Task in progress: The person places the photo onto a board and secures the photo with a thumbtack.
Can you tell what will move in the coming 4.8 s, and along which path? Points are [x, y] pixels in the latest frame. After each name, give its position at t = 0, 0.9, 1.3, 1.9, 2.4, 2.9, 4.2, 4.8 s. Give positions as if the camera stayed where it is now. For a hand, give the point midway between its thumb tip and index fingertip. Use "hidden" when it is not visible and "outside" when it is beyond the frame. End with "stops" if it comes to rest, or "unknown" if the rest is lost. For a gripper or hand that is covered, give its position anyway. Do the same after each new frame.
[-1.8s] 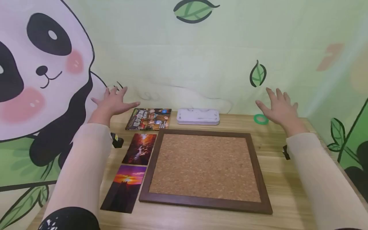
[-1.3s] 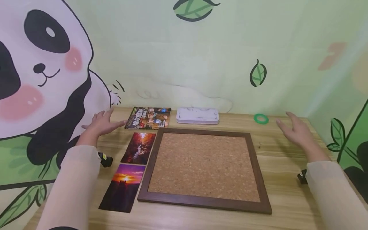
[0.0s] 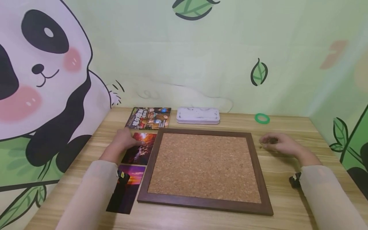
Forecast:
red autumn forest photo: [140, 149] [139, 148] [138, 147] [138, 147] [137, 146] [137, 145] [137, 139] [141, 128]
small metal thumbtack: hidden hidden hidden hidden hidden [259, 143] [260, 139] [256, 134]
left hand: [138, 136] [139, 133] [138, 131] [138, 131] [137, 130] [137, 131] [137, 126] [140, 116]
right hand: [253, 141] [253, 143] [253, 143] [252, 141] [252, 139] [252, 141] [252, 137] [248, 132]

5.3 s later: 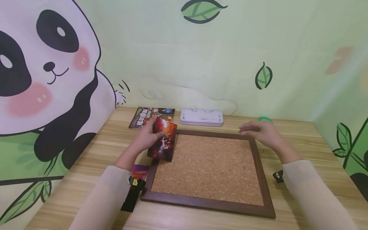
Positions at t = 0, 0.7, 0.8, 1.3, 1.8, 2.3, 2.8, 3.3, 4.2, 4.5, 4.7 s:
red autumn forest photo: [163, 140] [170, 142] [174, 145] [183, 157] stops
small metal thumbtack: [240, 132] [217, 142] [214, 140] [192, 141] [185, 141] stops
left hand: [161, 125] [165, 130] [166, 131] [175, 140] stops
right hand: [234, 130] [213, 140] [210, 139] [189, 139] [183, 140] stops

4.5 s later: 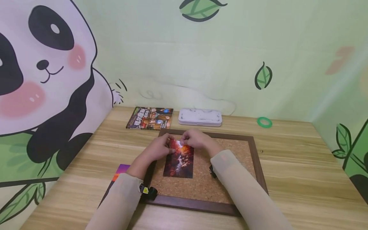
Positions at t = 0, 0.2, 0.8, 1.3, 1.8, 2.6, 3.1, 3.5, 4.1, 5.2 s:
red autumn forest photo: [179, 158] [179, 159] [179, 158] [178, 157] [179, 159] [179, 159] [179, 160] [179, 160] [179, 160] [191, 159]
purple sunset photo: [120, 171] [120, 171] [120, 171] [120, 171] [120, 171] [120, 171] [120, 171] [120, 171] [120, 171] [124, 188]
left hand: [174, 142] [174, 142] [174, 142] [175, 141] [174, 142] [173, 143] [173, 143] [173, 143] [173, 143] [132, 166]
right hand: [180, 141] [180, 141] [180, 139] [181, 139] [180, 140] [180, 140] [180, 140] [180, 140] [181, 141] [256, 145]

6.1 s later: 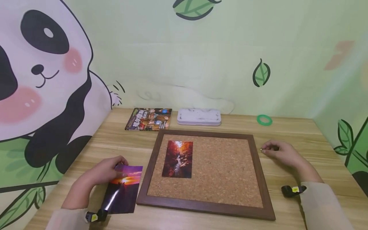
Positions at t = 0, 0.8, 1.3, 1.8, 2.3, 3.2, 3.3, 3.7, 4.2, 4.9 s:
purple sunset photo: [122, 188] [134, 170] [170, 161] [199, 158] [212, 156] [212, 160] stops
small metal thumbtack: [262, 149] [260, 148] [249, 139] [232, 127] [217, 130] [211, 143] stops
left hand: [129, 166] [135, 146] [165, 140] [191, 137] [201, 137] [201, 142] stops
right hand: [254, 147] [252, 144] [241, 138] [227, 126] [213, 128] [208, 141] stops

